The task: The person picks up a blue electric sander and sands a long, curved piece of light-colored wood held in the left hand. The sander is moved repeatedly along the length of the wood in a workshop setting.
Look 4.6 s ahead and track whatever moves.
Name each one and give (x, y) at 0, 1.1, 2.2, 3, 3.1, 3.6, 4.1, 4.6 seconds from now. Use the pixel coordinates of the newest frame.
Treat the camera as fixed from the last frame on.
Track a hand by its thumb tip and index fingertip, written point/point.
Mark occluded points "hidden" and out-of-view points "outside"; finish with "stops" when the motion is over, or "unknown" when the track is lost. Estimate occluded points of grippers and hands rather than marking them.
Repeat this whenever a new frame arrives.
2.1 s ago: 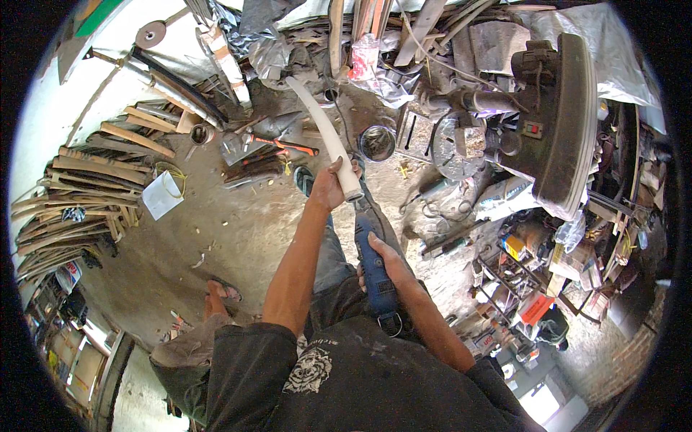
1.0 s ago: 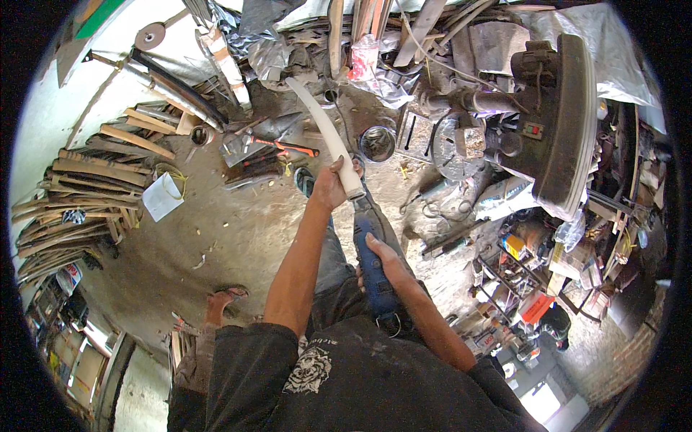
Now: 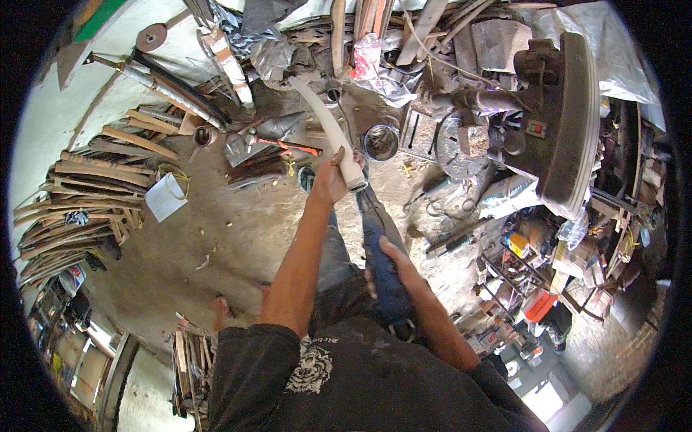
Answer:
long curved light wooden sheath: (333, 130) (316, 135) (315, 150) stops
blue electric rotary sander: (386, 273) (394, 289) (374, 277) (370, 277) stops
left hand: (341, 147)/(352, 151) (335, 155)/(336, 158) (335, 186)/(337, 187) (338, 185)/(339, 188) stops
right hand: (385, 240)/(371, 259) (396, 256)/(380, 277) (366, 241)/(353, 265) stops

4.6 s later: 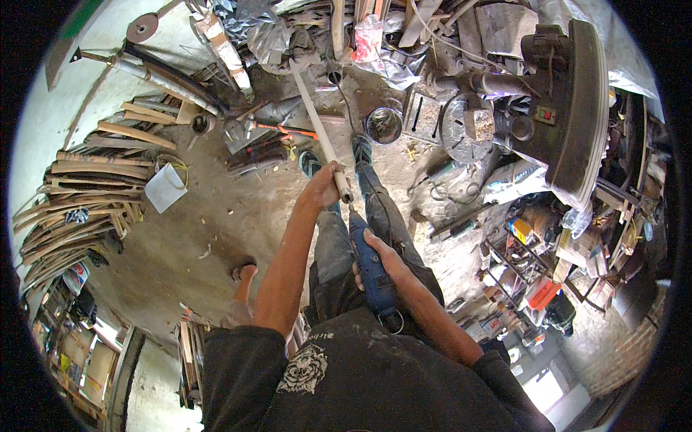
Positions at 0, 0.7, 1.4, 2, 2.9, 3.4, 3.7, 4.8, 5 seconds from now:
blue electric rotary sander: (373, 270) (374, 269) (374, 268) (375, 268) (376, 268) (378, 265) (378, 264) (381, 268) (415, 286)
left hand: (342, 166)/(343, 168) (340, 170)/(341, 172) (340, 166)/(340, 167) (343, 164)/(343, 166) (343, 165)/(343, 167) (341, 168)/(342, 170) (340, 171)/(342, 172) (339, 169)/(342, 170) (324, 142)/(335, 143)
right hand: (367, 231)/(356, 252) (366, 231)/(356, 252) (367, 229)/(357, 258) (370, 230)/(357, 249) (372, 231)/(358, 250) (372, 226)/(354, 245) (373, 226)/(353, 245) (377, 228)/(354, 247) (419, 249)/(378, 262)

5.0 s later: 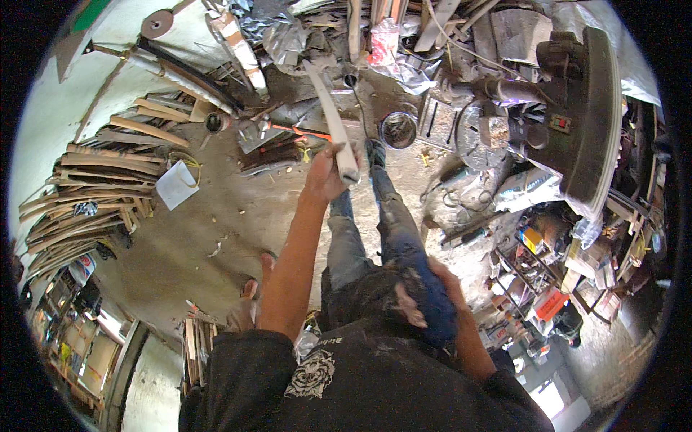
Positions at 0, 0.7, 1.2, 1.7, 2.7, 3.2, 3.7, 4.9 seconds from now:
long curved light wooden sheath: (335, 121) (338, 106) (355, 134) (354, 139) (343, 134) (329, 121) (328, 125) (331, 135)
blue electric rotary sander: (429, 294) (435, 291) (407, 280) (408, 278) (428, 271) (413, 279) (392, 270) (382, 271)
left hand: (340, 144)/(352, 146) (344, 117)/(358, 117) (370, 164)/(382, 166) (370, 176)/(380, 176) (366, 161)/(371, 162) (344, 143)/(351, 146) (346, 153)/(352, 160) (350, 173)/(356, 179)
right hand: (435, 257)/(392, 268) (447, 255)/(401, 268) (410, 244)/(392, 266) (411, 241)/(390, 259) (438, 243)/(410, 261) (415, 242)/(397, 266) (386, 231)/(375, 259) (383, 231)/(365, 250)

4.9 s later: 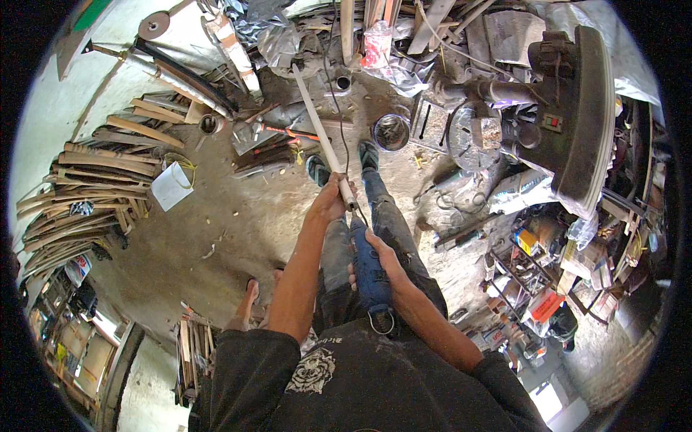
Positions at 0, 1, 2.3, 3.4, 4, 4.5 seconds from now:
blue electric rotary sander: (370, 269) (389, 256) (389, 259) (387, 274) (371, 269) (371, 267)
left hand: (340, 173)/(346, 179) (357, 172)/(358, 169) (352, 172)/(354, 170) (341, 153)/(344, 162) (342, 157)/(347, 167) (344, 157)/(348, 168)
right hand: (371, 229)/(354, 248) (376, 249)/(393, 241) (375, 243)/(395, 237) (387, 237)/(370, 264) (370, 230)/(355, 253) (371, 228)/(356, 250)

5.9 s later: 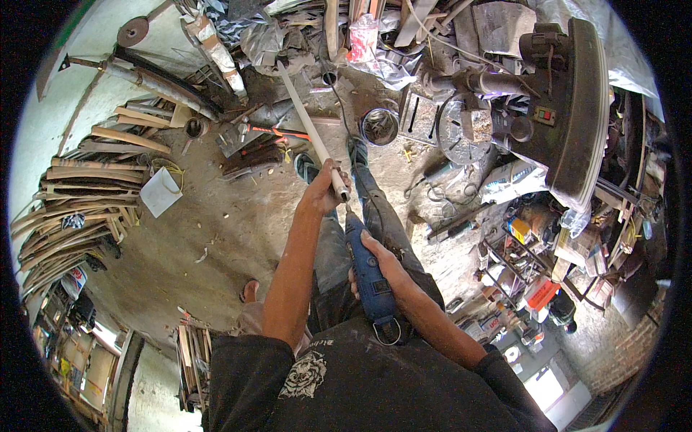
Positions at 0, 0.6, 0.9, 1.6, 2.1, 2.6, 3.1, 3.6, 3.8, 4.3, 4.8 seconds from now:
blue electric rotary sander: (369, 273) (388, 259) (382, 259) (376, 263) stops
right hand: (365, 233)/(353, 255) (373, 248)/(386, 239) (368, 245)/(381, 238) (361, 249)/(377, 242) (358, 250)/(377, 240) (357, 250)/(377, 240) (360, 250)/(380, 242) (357, 252)/(377, 240) (357, 251)/(377, 240) (362, 247)/(383, 235) (359, 250)/(377, 241)

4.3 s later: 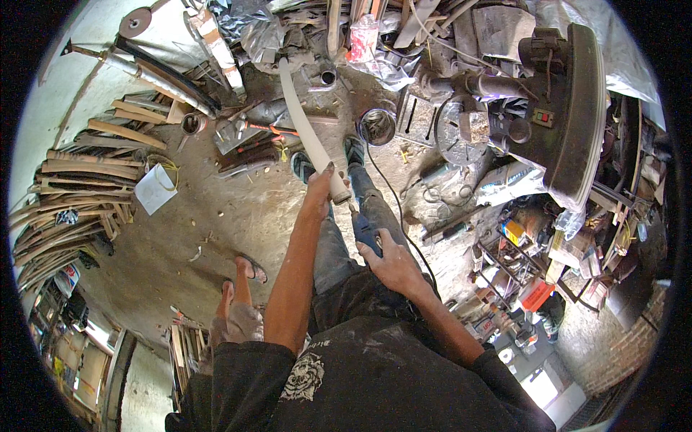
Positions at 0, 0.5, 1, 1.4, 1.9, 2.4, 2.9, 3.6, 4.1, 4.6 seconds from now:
long curved light wooden sheath: (306, 133) (306, 132) (305, 131) (309, 121) (313, 118) (307, 119) (299, 121) (309, 122) stops
blue electric rotary sander: (378, 258) (374, 260) (376, 259) (406, 271) (377, 268) (371, 264) (370, 268) (369, 260) stops
left hand: (330, 164)/(335, 170) (328, 162)/(334, 170) (328, 165)/(334, 169) (330, 152)/(335, 154) (328, 137)/(335, 143) (322, 141)/(327, 149) (311, 144)/(318, 152) (322, 146)/(330, 156) (329, 145)/(337, 154) (327, 144)/(336, 153)
right hand: (364, 244)/(384, 233) (360, 247)/(377, 239) (366, 248)/(382, 239) (400, 245)/(395, 253) (376, 232)/(360, 257) (366, 228)/(354, 254) (362, 234)/(356, 264) (360, 223)/(350, 248) (363, 221)/(345, 243) (364, 222)/(345, 243)

